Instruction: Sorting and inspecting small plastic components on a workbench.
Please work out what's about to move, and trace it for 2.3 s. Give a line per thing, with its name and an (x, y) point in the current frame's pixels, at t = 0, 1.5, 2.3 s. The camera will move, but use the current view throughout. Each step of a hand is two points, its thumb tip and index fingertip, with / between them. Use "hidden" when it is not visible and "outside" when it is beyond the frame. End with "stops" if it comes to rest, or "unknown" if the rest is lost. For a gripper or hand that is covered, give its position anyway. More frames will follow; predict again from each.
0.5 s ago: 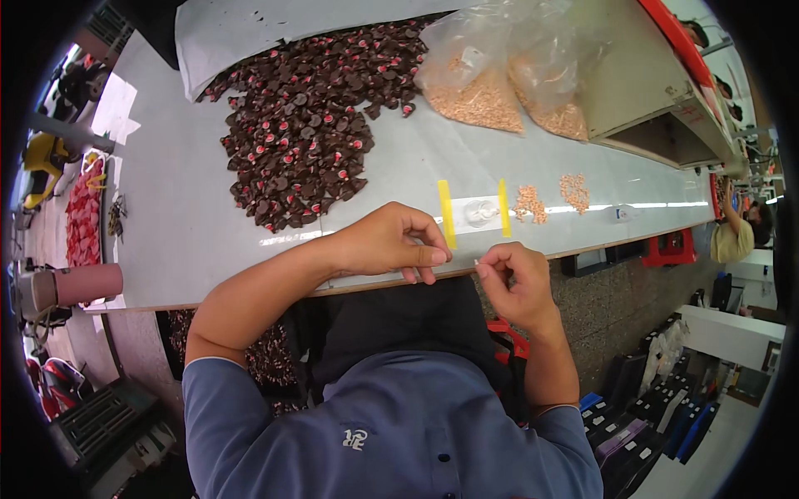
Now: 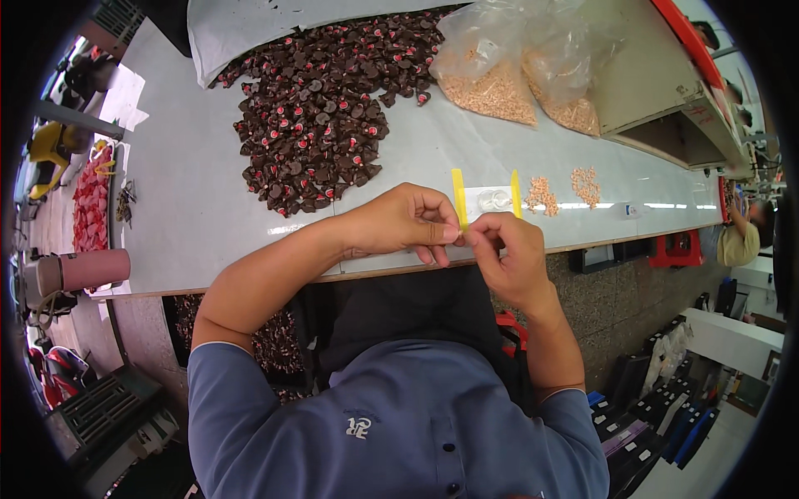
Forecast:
small dark brown plastic component: (459, 236) (458, 222) (460, 219)
left hand: (457, 237)/(454, 240) (456, 223)/(461, 217) (452, 220)/(460, 214)
right hand: (469, 236)/(474, 233) (518, 206)/(522, 205) (494, 222)/(495, 222)

